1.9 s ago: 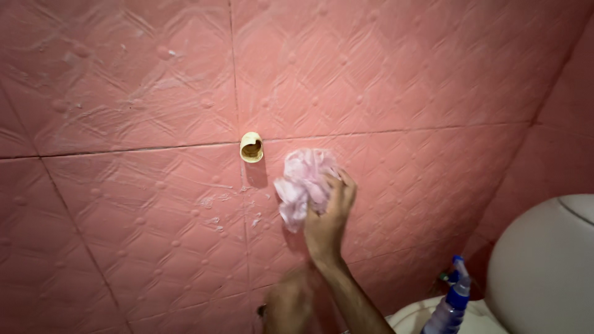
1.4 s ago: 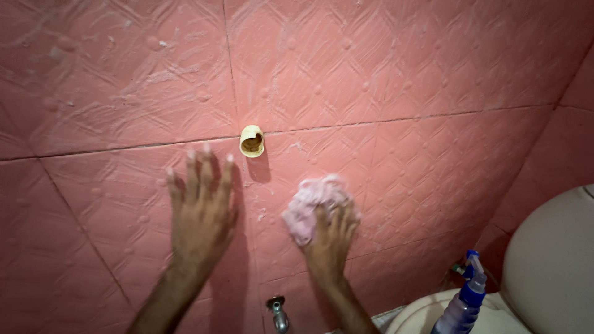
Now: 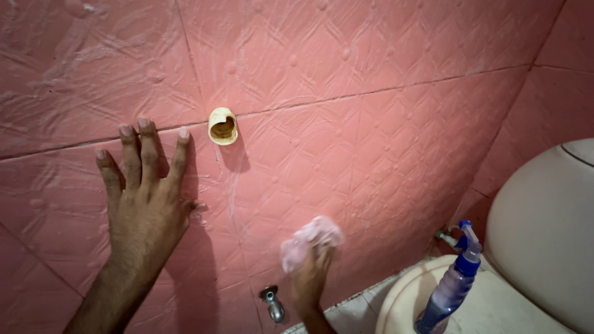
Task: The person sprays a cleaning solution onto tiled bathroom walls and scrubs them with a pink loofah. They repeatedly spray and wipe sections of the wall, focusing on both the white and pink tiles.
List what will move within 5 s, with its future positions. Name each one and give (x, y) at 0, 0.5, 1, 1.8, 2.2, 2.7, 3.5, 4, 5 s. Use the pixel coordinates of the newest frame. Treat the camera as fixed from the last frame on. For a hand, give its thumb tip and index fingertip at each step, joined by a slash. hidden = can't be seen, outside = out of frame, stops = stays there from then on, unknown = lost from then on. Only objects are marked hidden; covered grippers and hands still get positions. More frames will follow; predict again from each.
pink mesh loofah: (311, 243) (252, 241) (262, 208) (108, 190) (134, 303) (22, 202) (155, 221) (166, 330) (219, 315)
left hand: (198, 206)/(182, 134) (187, 217)/(171, 143) (169, 223)/(157, 150) outside outside outside (114, 309)/(94, 269) outside outside
right hand: (292, 264)/(313, 234) (239, 262)/(249, 239) (241, 229)/(255, 198) (83, 214)/(70, 181) (122, 331)/(95, 321) outside (133, 254)/(131, 223) outside/(157, 331) (206, 330)/(224, 302)

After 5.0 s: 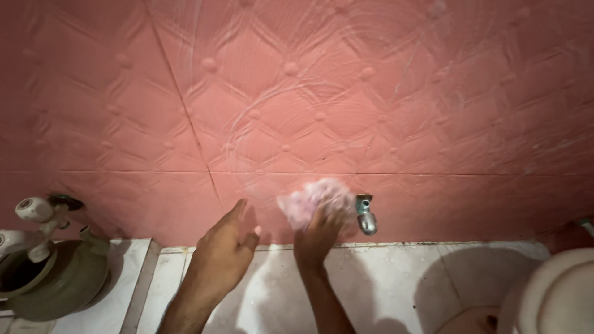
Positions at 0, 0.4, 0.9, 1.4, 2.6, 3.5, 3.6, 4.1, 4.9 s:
pink mesh loofah: (317, 204) (256, 209) (317, 204) (270, 241) (409, 247) (418, 244) (432, 232) (401, 210) (406, 218)
left hand: (258, 227)/(241, 195) (255, 238)/(240, 214) (272, 252)/(257, 222) (265, 274)/(235, 245) (336, 319)/(326, 275) (387, 260)/(401, 230) (387, 260)/(403, 231) (366, 236)/(373, 215) (364, 238)/(365, 220)
right hand: (300, 211)/(328, 194) (240, 224)/(242, 207) (303, 220)/(318, 204) (258, 259)/(265, 239) (412, 234)/(427, 238) (420, 228)/(433, 225) (434, 219)/(450, 217) (387, 231)/(395, 213) (399, 235)/(393, 222)

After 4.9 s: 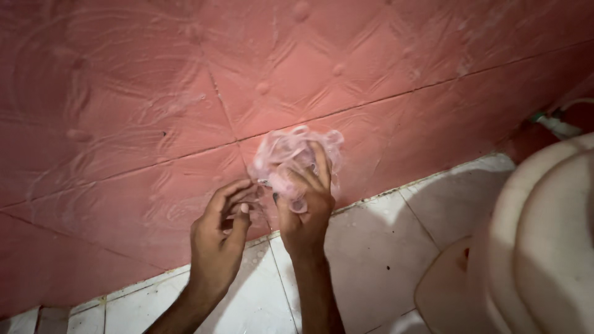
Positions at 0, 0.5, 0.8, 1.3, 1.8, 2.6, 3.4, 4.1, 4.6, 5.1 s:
pink mesh loofah: (294, 164) (309, 239) (281, 182) (295, 233) (293, 195) hidden hidden hidden hidden hidden
left hand: (245, 206)/(246, 180) (254, 206)/(255, 182) (252, 204)/(260, 182) (259, 217)/(263, 192) (243, 206)/(249, 171) unknown
right hand: (289, 190)/(279, 174) (322, 230)/(329, 210) (296, 200)/(291, 161) (293, 229)/(315, 196) (293, 180)/(332, 143) unknown

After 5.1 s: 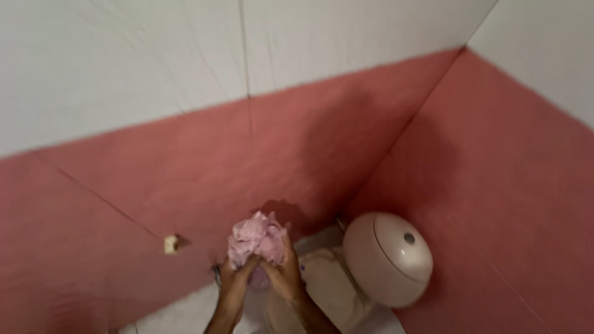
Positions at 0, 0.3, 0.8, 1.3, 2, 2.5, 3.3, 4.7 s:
pink mesh loofah: (257, 243) (244, 305) (271, 324) (298, 306) (319, 302) (319, 302) hidden hidden
blue spray bottle: (303, 272) (303, 272) (294, 290) (324, 282) (329, 304) outside hidden hidden
left hand: (256, 255)/(252, 243) (238, 314)/(234, 307) (264, 332)/(255, 326) (286, 321)/(287, 304) (304, 319)/(293, 301) outside unknown
right hand: (259, 257)/(278, 223) (274, 299)/(277, 278) (293, 298)/(302, 281) (335, 291)/(336, 283) (335, 298)/(334, 289) outside unknown

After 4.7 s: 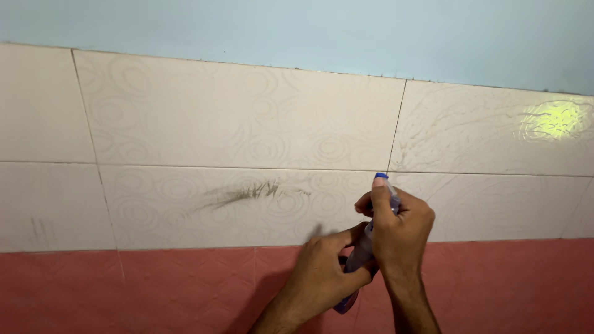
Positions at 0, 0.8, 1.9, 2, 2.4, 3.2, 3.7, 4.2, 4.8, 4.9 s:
blue spray bottle: (363, 249) (388, 210) (387, 217) (386, 219) (390, 209) (299, 220) (239, 236) (206, 227) (173, 234) (168, 236)
left hand: (375, 270)/(370, 252) (396, 229)/(391, 211) (393, 246)/(384, 218) (390, 247)/(383, 225) (389, 241)/(386, 221) (297, 246)/(311, 210) (244, 246)/(259, 209) (212, 241)/(225, 201) (178, 258)/(186, 218) (170, 262)/(181, 220)
right hand: (377, 179)/(362, 205) (403, 135)/(386, 173) (398, 149)/(379, 173) (396, 153)/(379, 175) (385, 164)/(381, 189) (309, 164)/(300, 197) (257, 170)/(251, 209) (212, 160)/(215, 182) (161, 177)/(166, 195) (154, 179)/(160, 195)

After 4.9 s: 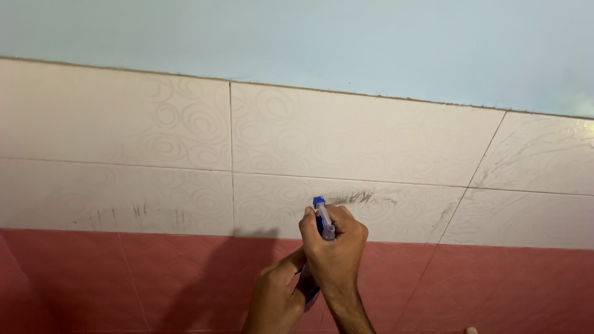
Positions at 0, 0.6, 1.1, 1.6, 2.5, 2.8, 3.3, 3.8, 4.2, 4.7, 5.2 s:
blue spray bottle: (315, 260) (270, 312) outside (303, 314) (362, 311) (375, 314) (387, 320) (399, 314) (419, 313) (445, 317) (458, 332)
left hand: (308, 279)/(312, 239) (272, 322)/(276, 286) outside/(279, 303) (301, 325)/(307, 296) (360, 329)/(366, 307) (372, 333)/(378, 305) outside/(383, 318) (392, 332)/(399, 307) (413, 322)/(420, 296) (444, 332)/(444, 301) outside/(454, 320)
right hand: (307, 210)/(310, 223) (267, 260)/(270, 276) (270, 280)/(272, 294) (301, 269)/(306, 281) (363, 277)/(367, 287) (376, 279)/(381, 289) (385, 285)/(388, 292) (402, 278)/(406, 287) (425, 268)/(421, 277) (490, 264)/(463, 280) (507, 281)/(477, 299)

